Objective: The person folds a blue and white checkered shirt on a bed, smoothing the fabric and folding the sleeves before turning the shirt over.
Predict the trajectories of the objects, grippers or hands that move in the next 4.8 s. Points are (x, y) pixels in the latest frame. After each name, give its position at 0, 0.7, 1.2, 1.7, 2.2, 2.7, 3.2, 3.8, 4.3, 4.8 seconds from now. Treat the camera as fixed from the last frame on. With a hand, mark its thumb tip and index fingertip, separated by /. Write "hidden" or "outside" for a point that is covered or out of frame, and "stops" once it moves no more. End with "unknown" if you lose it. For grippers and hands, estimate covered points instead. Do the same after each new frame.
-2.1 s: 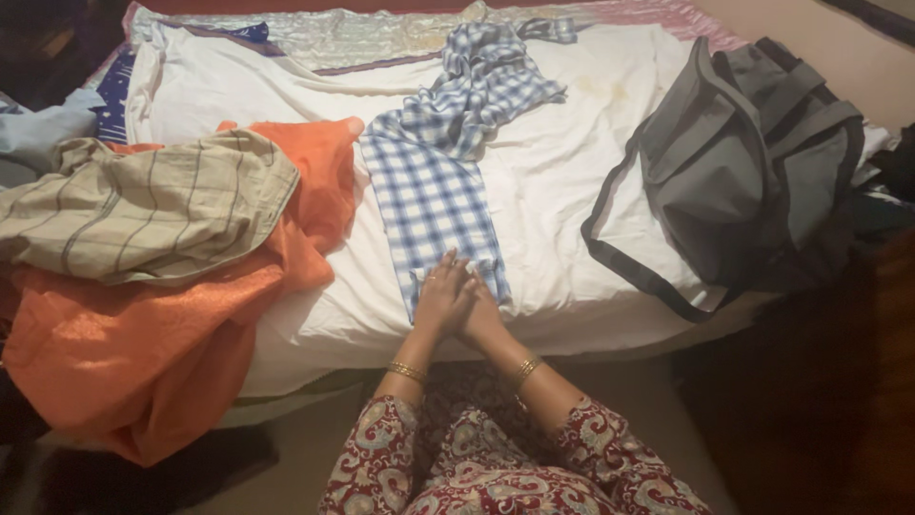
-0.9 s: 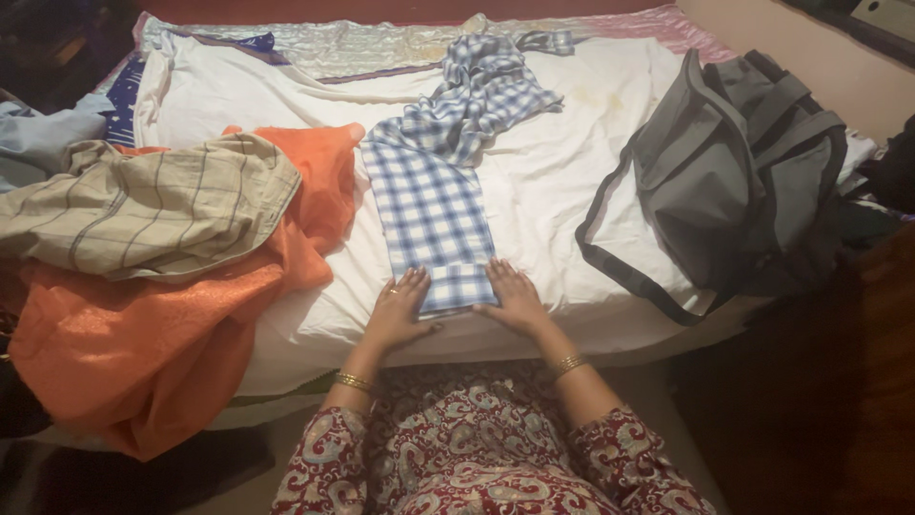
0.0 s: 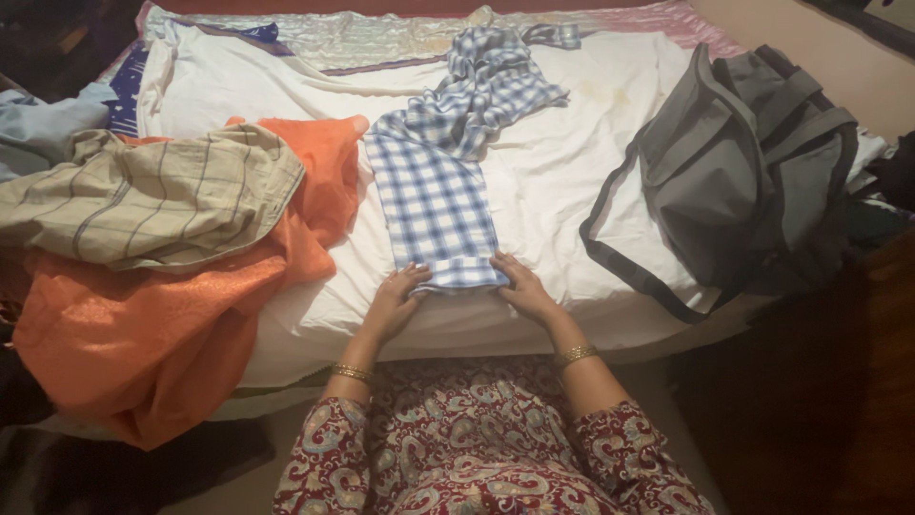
blue and white checkered shirt: (446, 156) (450, 158) (452, 159) (455, 160) (458, 166) stops
left hand: (426, 292)/(431, 274) (412, 297)/(425, 276) (405, 284)/(411, 271) (406, 319)/(415, 307) (406, 300)/(408, 299) (422, 279)/(403, 285) (415, 275)/(388, 259) (465, 283)/(451, 255) (467, 285)/(449, 261) (458, 286)/(434, 260)
right hand: (500, 291)/(491, 260) (503, 280)/(492, 263) (505, 284)/(489, 263) (508, 306)/(501, 295) (513, 295)/(516, 292) (499, 270)/(514, 295) (497, 272)/(510, 266) (436, 310)/(439, 271) (459, 296)/(462, 260) (454, 304)/(472, 260)

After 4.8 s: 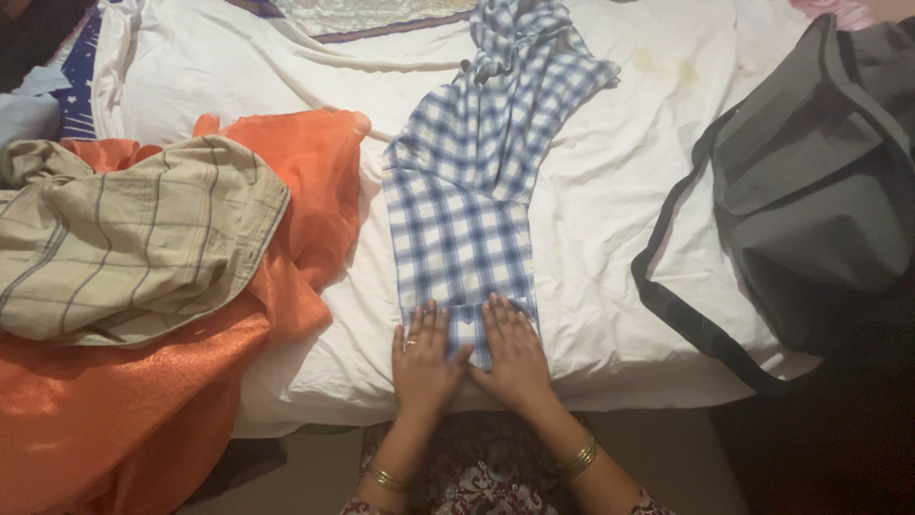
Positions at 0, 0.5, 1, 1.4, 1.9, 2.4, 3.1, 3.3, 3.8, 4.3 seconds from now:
left hand: (472, 342)/(443, 305) (464, 343)/(435, 306) (460, 340)/(436, 305) (458, 339)/(436, 304) (462, 339)/(438, 302) (470, 355)/(440, 313) (470, 345)/(438, 309) (449, 325)/(439, 322) (447, 315)/(435, 310) (447, 318)/(437, 314)
right hand: (467, 359)/(489, 303) (462, 359)/(493, 299) (461, 356)/(491, 296) (459, 353)/(490, 292) (465, 353)/(492, 291) (497, 306)/(501, 300) (505, 298)/(507, 283) (511, 306)/(525, 279) (508, 299)/(518, 273) (510, 302)/(519, 275)

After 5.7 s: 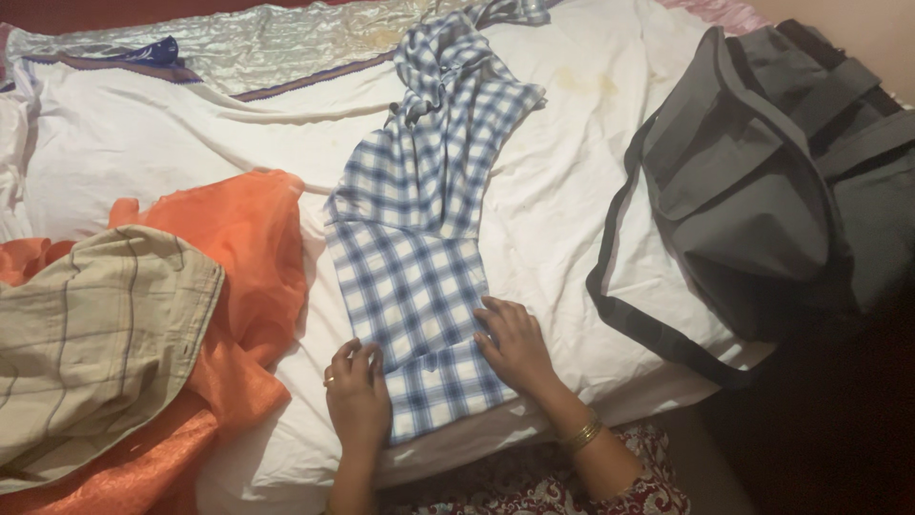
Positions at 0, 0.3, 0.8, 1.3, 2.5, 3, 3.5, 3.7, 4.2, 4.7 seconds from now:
left hand: (378, 364)/(374, 349) (378, 364)/(375, 351) (373, 373)/(376, 352) (463, 384)/(443, 343) (459, 387)/(441, 347) (471, 401)/(428, 349) (429, 434)/(402, 358) (412, 440)/(394, 380) (374, 431)/(388, 395) (357, 382)/(378, 358)
right hand: (478, 338)/(479, 311) (479, 336)/(481, 313) (481, 337)/(480, 317) (453, 392)/(440, 351) (449, 392)/(441, 354) (441, 393)/(447, 343) (484, 369)/(501, 317) (488, 401)/(497, 321) (502, 399)/(486, 348) (524, 343)/(491, 329)

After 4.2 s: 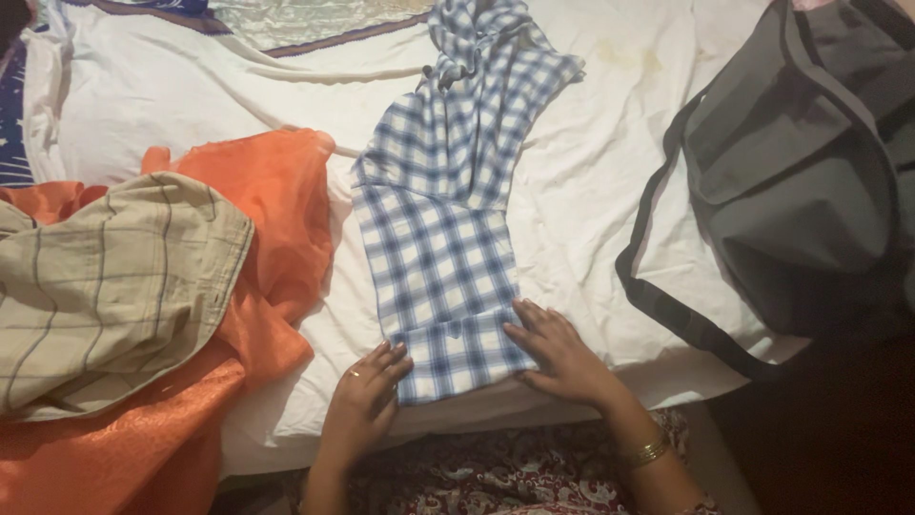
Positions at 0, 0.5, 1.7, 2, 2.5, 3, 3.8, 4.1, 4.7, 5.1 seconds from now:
blue and white checkered shirt: (450, 186) (451, 183) (454, 168) stops
left hand: (391, 394)/(407, 361) (376, 346)/(397, 324) (403, 262)/(388, 242) (407, 251)/(386, 225) (464, 269)/(424, 238) (402, 258)/(363, 242) (394, 261)/(365, 243) stops
right hand: (517, 374)/(505, 322) (543, 321)/(511, 304) (490, 243)/(504, 219) (502, 243)/(502, 224) (462, 273)/(469, 232) (457, 272)/(478, 234) stops

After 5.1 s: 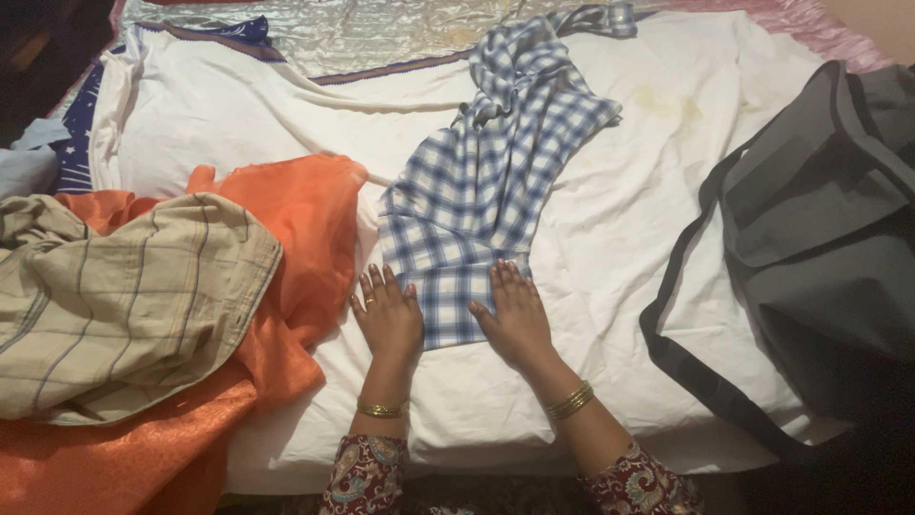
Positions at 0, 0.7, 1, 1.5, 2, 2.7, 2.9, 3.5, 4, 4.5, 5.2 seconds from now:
blue and white checkered shirt: (480, 202) (480, 202) (480, 202) (480, 202) (482, 201) (480, 200) (481, 200) (481, 204) (476, 203) (472, 217) (472, 223)
left hand: (409, 286)/(384, 267) (410, 287)/(385, 268) (410, 286)/(385, 267) (407, 285)/(386, 255) (454, 297)/(428, 272) (465, 306)/(438, 272) (441, 293)/(414, 269) (432, 293)/(392, 270) (413, 296)/(410, 289) (364, 348)/(371, 339) (411, 365)/(426, 375)
right hand: (472, 304)/(496, 267) (483, 298)/(511, 265) (482, 298)/(510, 266) (472, 317)/(482, 272) (500, 289)/(515, 266) (499, 294)/(504, 276) (504, 291)/(515, 267) (502, 294)/(520, 266) (515, 295)/(523, 262) (581, 304)/(558, 307) (526, 384)/(532, 376)

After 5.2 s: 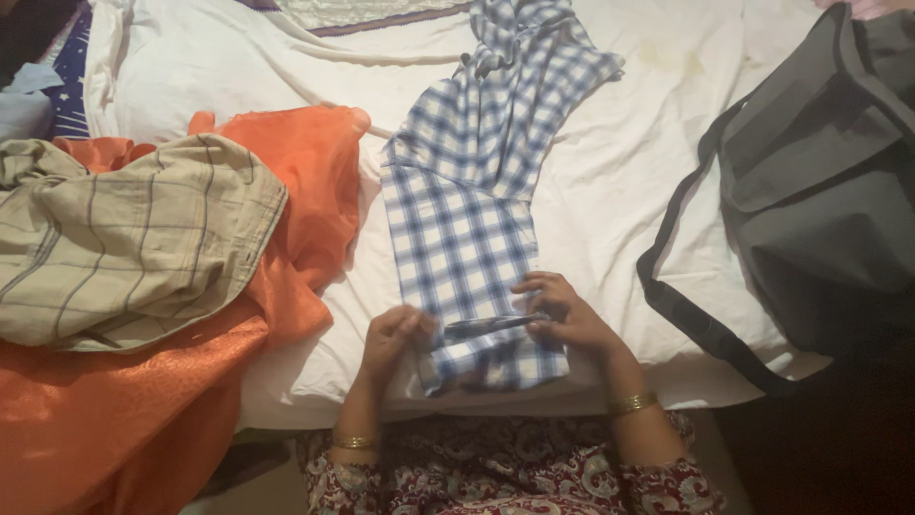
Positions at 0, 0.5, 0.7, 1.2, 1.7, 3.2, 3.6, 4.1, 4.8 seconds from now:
left hand: (416, 316)/(430, 326) (460, 295)/(450, 287) (454, 224)/(449, 224) (436, 180)/(426, 160) (444, 195)/(419, 155) (458, 184)/(443, 190) (459, 191)/(447, 191) (458, 183)/(457, 176) (468, 183)/(463, 165)
right hand: (527, 331)/(533, 325) (514, 286)/(501, 278) (491, 265)/(487, 233) (484, 186)/(490, 159) (491, 177)/(498, 154) (468, 190)/(462, 182) (472, 190)/(466, 182) stops

